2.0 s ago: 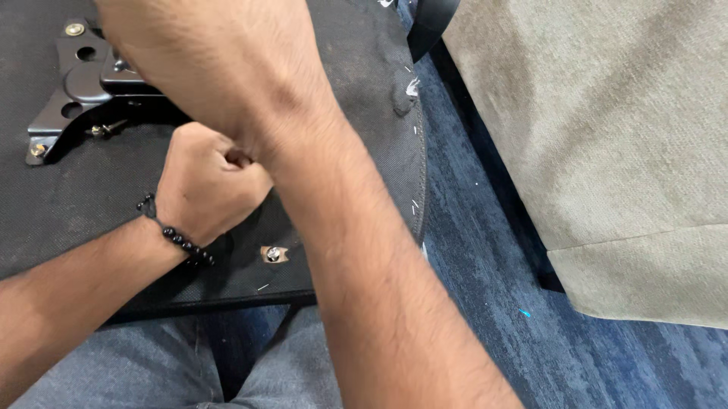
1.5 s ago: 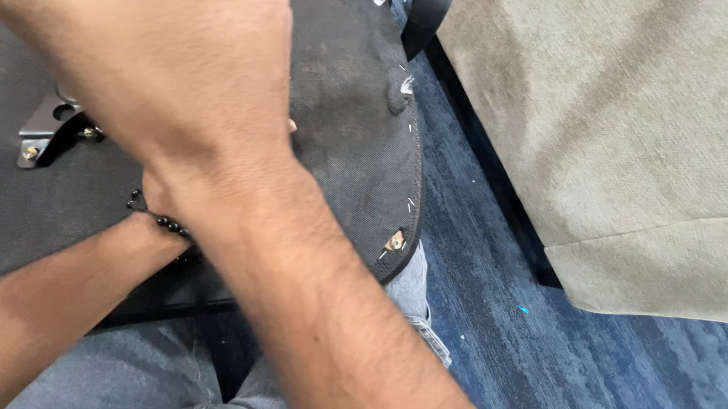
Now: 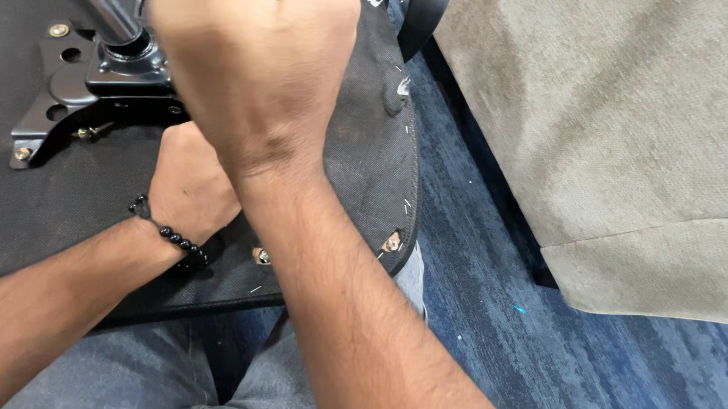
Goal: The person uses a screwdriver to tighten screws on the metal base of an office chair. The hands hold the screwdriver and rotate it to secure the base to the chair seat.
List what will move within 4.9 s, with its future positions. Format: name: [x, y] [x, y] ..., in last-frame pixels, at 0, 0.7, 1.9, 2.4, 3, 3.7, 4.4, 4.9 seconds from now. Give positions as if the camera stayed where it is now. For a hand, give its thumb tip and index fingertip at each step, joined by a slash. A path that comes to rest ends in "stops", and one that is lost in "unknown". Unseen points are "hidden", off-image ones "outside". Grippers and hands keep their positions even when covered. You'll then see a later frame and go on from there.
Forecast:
left hand: [271, 149]/[259, 153] [279, 167]/[276, 142] [272, 141]/[261, 151] [265, 137]/[257, 156] [281, 133]/[275, 126] [268, 150]/[244, 177] [275, 140]/[259, 163] [280, 132]/[284, 119]
right hand: [74, 15]/[116, 51] [35, 25]/[92, 51] outside/[195, 72] [170, 0]/[186, 61] outside/[198, 24] outside/[186, 52] outside [245, 24]/[229, 49]

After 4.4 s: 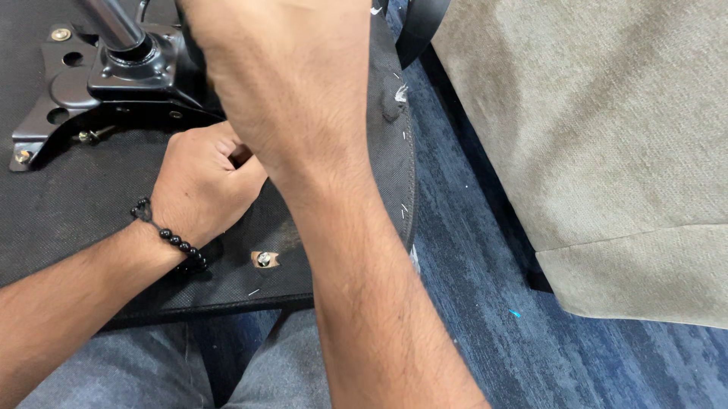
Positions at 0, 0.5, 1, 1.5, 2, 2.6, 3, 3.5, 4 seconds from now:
red and black handled screwdriver: hidden hidden hidden [262, 3] [261, 2] outside [257, 5] [201, 13] [148, 21]
left hand: [273, 146]/[257, 169] [279, 139]/[282, 126] [276, 137]/[276, 131] [265, 144]/[254, 157] [275, 151]/[260, 155] [278, 150]/[263, 147] [271, 152]/[256, 133] [268, 150]/[250, 158] [255, 155]/[241, 134]
right hand: outside/[190, 6] [247, 35]/[230, 58] outside outside/[214, 57] outside/[213, 59] outside/[239, 57] [183, 18]/[189, 64] [198, 39]/[212, 37] outside/[109, 76]

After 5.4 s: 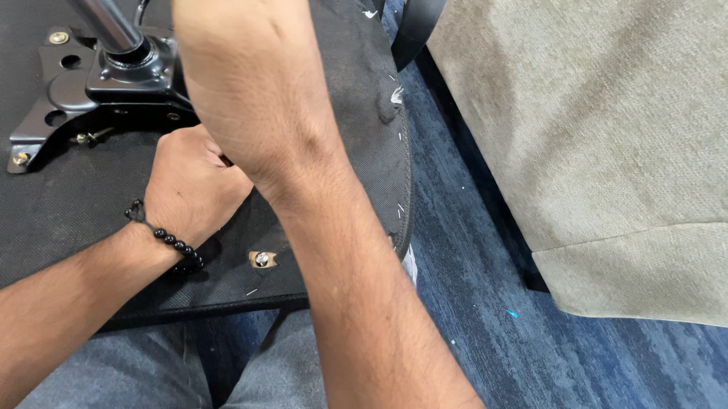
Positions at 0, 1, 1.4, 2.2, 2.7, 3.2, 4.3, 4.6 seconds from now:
red and black handled screwdriver: hidden [225, 11] [276, 7] [281, 13] [233, 17] hidden [258, 24] [242, 36]
left hand: [255, 153]/[243, 169] [272, 144]/[265, 141] [276, 145]/[270, 136] [271, 141]/[266, 136] [272, 143]/[266, 138] [276, 142]/[272, 126] stops
right hand: [188, 6]/[192, 50] [224, 1]/[214, 18] outside/[203, 31] outside/[221, 51] outside/[224, 56] outside/[226, 39] [243, 6]/[236, 54] outside/[251, 65]

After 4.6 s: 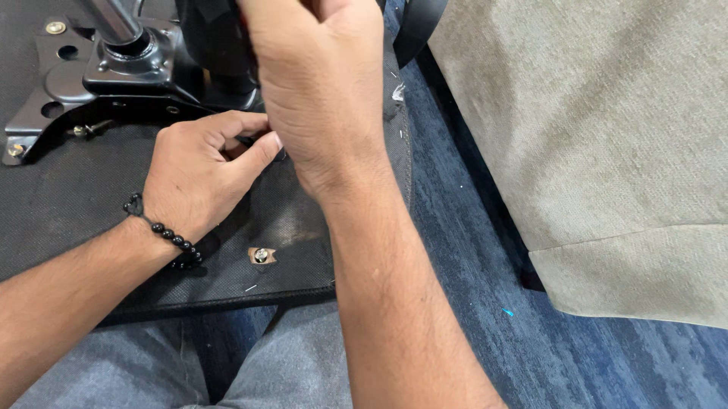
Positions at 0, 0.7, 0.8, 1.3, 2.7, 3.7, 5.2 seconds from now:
red and black handled screwdriver: [246, 32] [249, 31] [252, 27] [266, 9] [276, 4] [261, 7] [272, 19]
left hand: [278, 139]/[273, 125] [277, 140]/[274, 124] [278, 140]/[273, 127] [280, 139]/[262, 154] [278, 142]/[267, 139] [278, 141]/[262, 147] [275, 149]/[260, 148]
right hand: outside/[254, 61] outside/[227, 38] outside/[228, 48] outside/[215, 56] outside/[208, 30] outside/[205, 46] outside/[224, 30]

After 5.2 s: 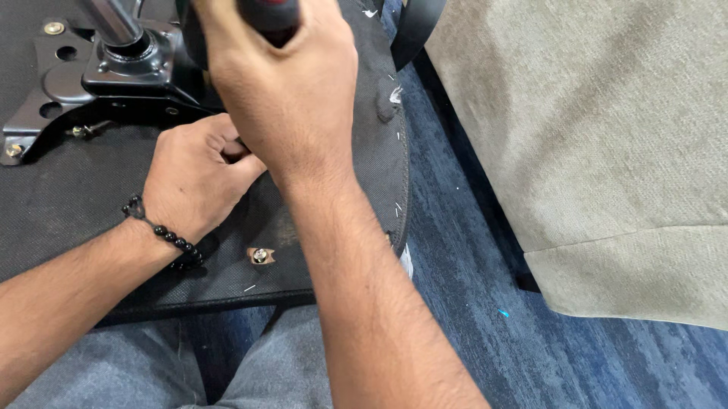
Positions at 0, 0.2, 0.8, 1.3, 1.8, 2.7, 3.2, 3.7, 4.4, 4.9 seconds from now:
red and black handled screwdriver: [271, 20] [309, 16] [261, 19] [269, 8] hidden hidden [154, 37] [281, 54] [312, 16] hidden
left hand: [274, 149]/[258, 148] [272, 148]/[270, 129] [268, 153]/[247, 168] [272, 144]/[275, 124] [263, 150]/[247, 171] [275, 141]/[273, 136] [271, 141]/[273, 133] [278, 140]/[276, 127] [272, 154]/[259, 154] [259, 141]/[256, 145]
right hand: outside/[223, 32] outside/[254, 32] outside/[212, 17] outside/[230, 10] [218, 12]/[212, 46] unknown

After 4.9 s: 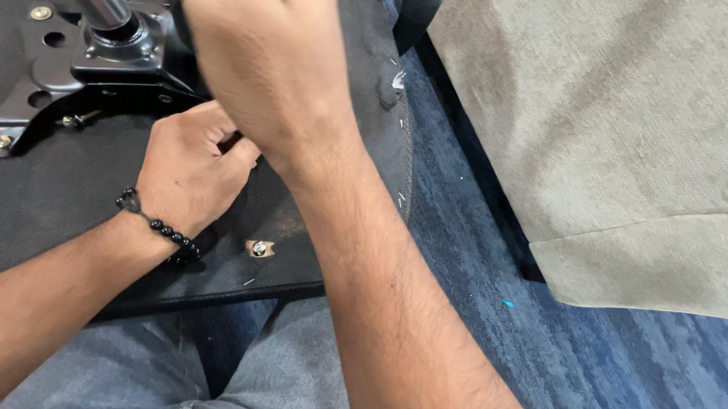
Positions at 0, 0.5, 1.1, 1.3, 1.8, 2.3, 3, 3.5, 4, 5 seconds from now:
red and black handled screwdriver: hidden hidden [223, 2] [201, 14] [252, 13] [260, 4] [243, 34] [261, 29] [242, 18] [261, 6]
left hand: [260, 131]/[258, 135] [265, 138]/[249, 148] [270, 147]/[256, 153] [271, 141]/[257, 140] [273, 134]/[265, 132] [276, 137]/[266, 135] [259, 138]/[264, 143] [272, 133]/[257, 148] [271, 134]/[262, 155] [264, 145]/[250, 160]
right hand: [228, 2]/[217, 22] [214, 57]/[209, 47] [173, 18]/[180, 36] outside/[147, 29] outside/[214, 31] outside/[256, 24] [219, 44]/[242, 15] [245, 50]/[248, 11] [243, 46]/[242, 3] [219, 36]/outside

